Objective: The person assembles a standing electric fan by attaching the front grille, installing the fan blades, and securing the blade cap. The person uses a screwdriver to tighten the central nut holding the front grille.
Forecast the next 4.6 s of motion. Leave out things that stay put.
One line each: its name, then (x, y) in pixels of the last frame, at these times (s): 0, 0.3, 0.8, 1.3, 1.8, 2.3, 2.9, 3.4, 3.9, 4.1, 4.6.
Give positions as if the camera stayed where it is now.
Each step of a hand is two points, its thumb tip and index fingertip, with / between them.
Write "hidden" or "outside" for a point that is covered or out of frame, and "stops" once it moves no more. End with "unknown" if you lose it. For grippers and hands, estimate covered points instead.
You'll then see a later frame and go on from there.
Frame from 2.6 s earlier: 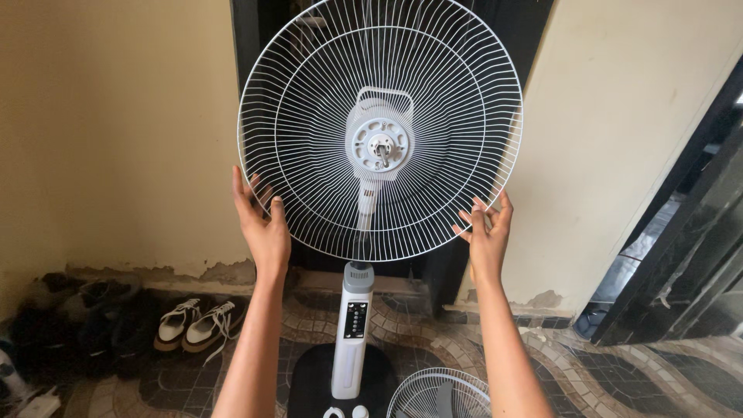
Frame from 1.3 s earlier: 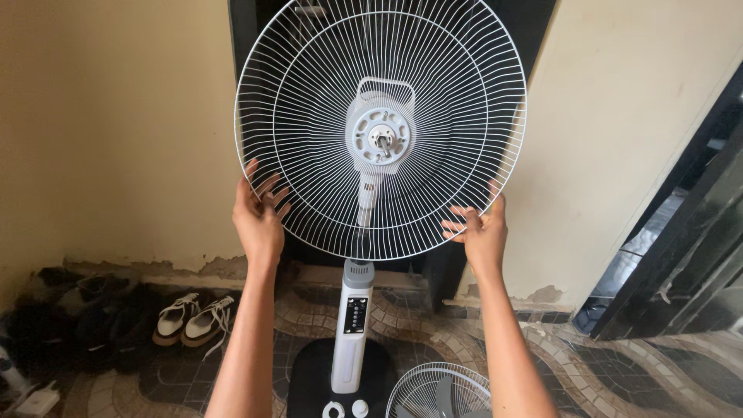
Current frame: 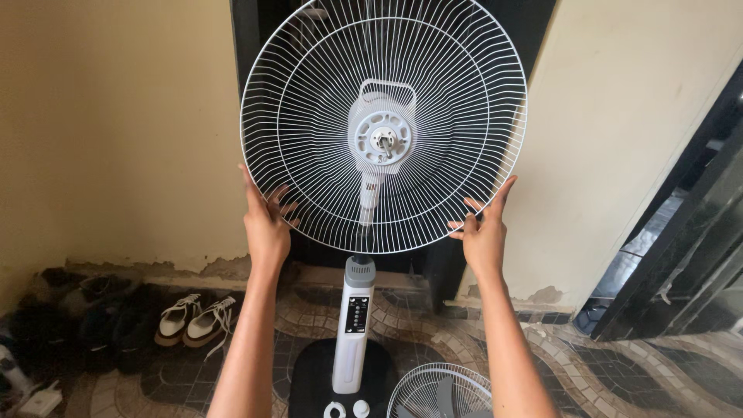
white wire rear fan grille: (383, 125) (382, 126) (383, 125) (383, 128) (380, 220) stops
white plastic ring nut: (334, 411) (334, 411) (334, 411) (334, 411) (334, 411) (334, 411) (334, 411) (315, 377) (301, 363) (265, 354) (136, 405)
left hand: (269, 203)/(240, 161) (265, 206)/(236, 155) (266, 200)/(235, 159) (268, 197)/(224, 162) (272, 188)/(234, 154) (415, 271)/(428, 255) (330, 335)/(324, 330) (352, 340)/(351, 330) (342, 340)/(341, 325) (349, 337)/(347, 324) (343, 268)/(345, 246)
right hand: (473, 213)/(518, 178) (473, 212)/(513, 176) (472, 212)/(514, 176) (475, 211)/(525, 176) (475, 208)/(521, 173) (461, 228)/(468, 206) (353, 385)/(339, 377) (337, 414)/(321, 399) (333, 393)/(325, 373) (313, 375)/(312, 350) (330, 322)/(328, 294)

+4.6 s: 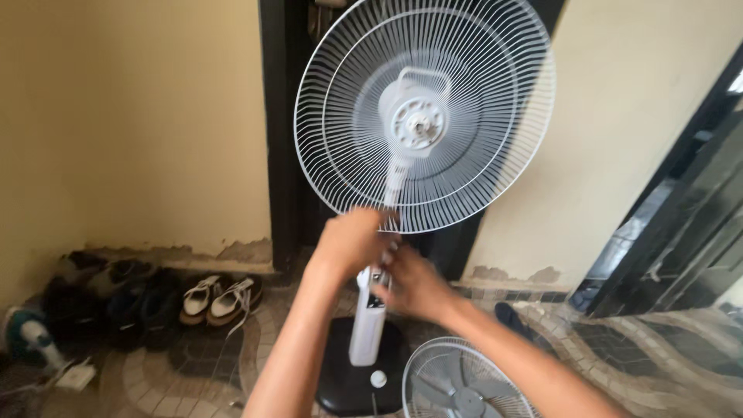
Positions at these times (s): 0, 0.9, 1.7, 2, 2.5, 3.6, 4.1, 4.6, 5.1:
white plastic ring nut: (374, 278) (432, 127) (425, 121) stops
left hand: (390, 238)/(389, 219) (345, 191)/(330, 167) (336, 193)/(320, 169) (336, 193)/(320, 170) (323, 191)/(315, 153) (328, 186)/(308, 152) stops
right hand: (376, 287)/(375, 262) (425, 151)/(433, 113) (414, 138)/(426, 109) (414, 144)/(421, 106) (420, 149)/(415, 114) (422, 148)/(411, 120) (413, 146)/(427, 113) (417, 144)/(431, 112) (417, 149)/(410, 123)

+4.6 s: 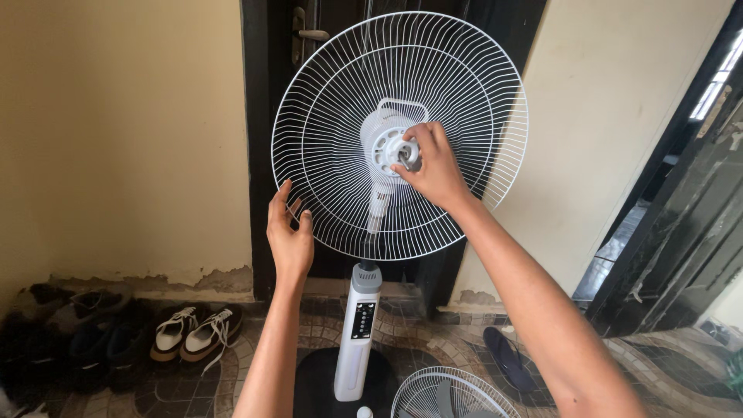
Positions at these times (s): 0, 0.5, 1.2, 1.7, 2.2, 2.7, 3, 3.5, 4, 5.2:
right hand: (395, 171)/(408, 141) (396, 175)/(387, 151) (386, 165)/(409, 139) (391, 171)/(401, 143) (399, 171)/(391, 149) (387, 168)/(402, 137) (385, 167)/(413, 141) (386, 165)/(415, 139) (381, 163)/(415, 136) (408, 173)/(397, 153)

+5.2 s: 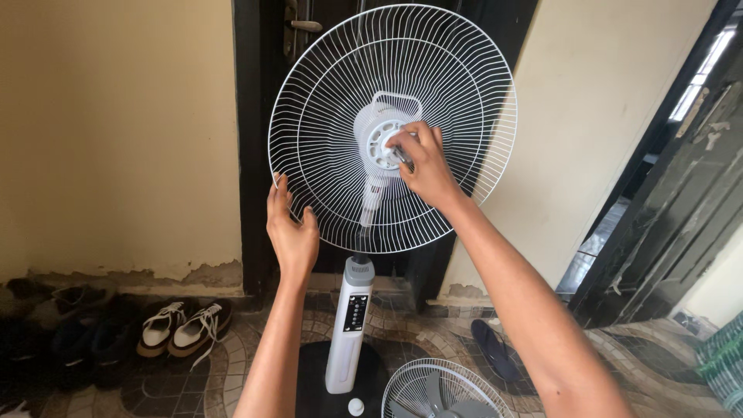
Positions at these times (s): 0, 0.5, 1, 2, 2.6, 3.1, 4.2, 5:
white plastic ring nut: (395, 147) (400, 155) (450, 168) (403, 150) (409, 195) (419, 168) (423, 177) (403, 156)
left hand: (307, 210)/(281, 174) (306, 208)/(281, 175) (306, 207)/(281, 172) (308, 208)/(282, 172) (306, 209)/(280, 172) (308, 208)/(281, 171) (300, 219)/(300, 186) (309, 217)/(301, 189)
right hand: (403, 166)/(393, 146) (389, 176)/(392, 154) (444, 167)/(445, 157) (393, 154)/(396, 136) (397, 196)/(401, 180) (408, 171)/(410, 126) (412, 190)/(420, 150) (395, 171)/(400, 139)

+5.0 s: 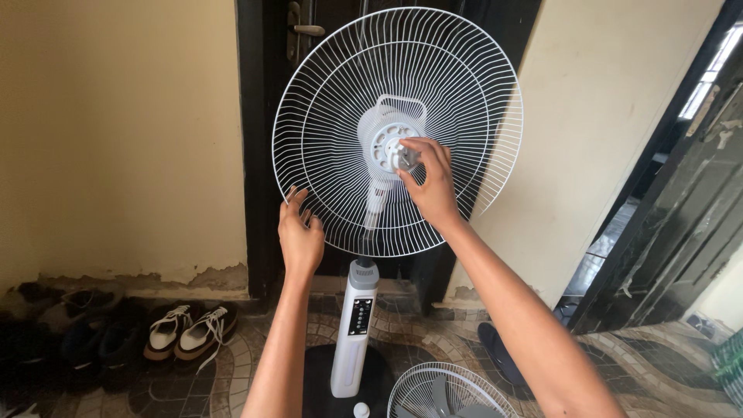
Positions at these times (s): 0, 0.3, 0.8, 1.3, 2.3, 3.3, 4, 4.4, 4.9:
white plastic ring nut: (405, 158) (395, 154) (393, 152) stops
right hand: (397, 174)/(403, 142) (389, 173)/(393, 145) (395, 168)/(392, 140) (390, 167)/(396, 141) (399, 173)/(392, 142) (393, 170)/(391, 139) (399, 168)/(381, 151) (386, 166)/(396, 137) (393, 181)/(383, 148)

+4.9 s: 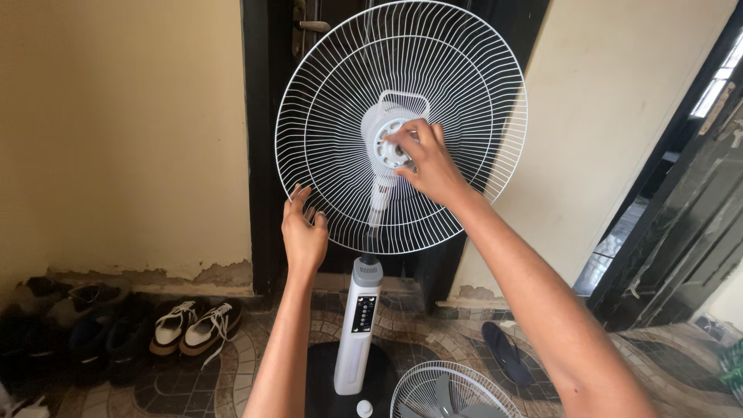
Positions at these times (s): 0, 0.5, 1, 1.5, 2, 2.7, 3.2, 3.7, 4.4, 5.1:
right hand: (398, 177)/(388, 143) (404, 165)/(391, 147) (398, 166)/(392, 143) (392, 162)/(398, 134) (384, 152)/(408, 130) (397, 163)/(404, 133) (387, 163)/(407, 126) (390, 157)/(416, 139) (393, 170)/(411, 135) (409, 168)/(413, 129)

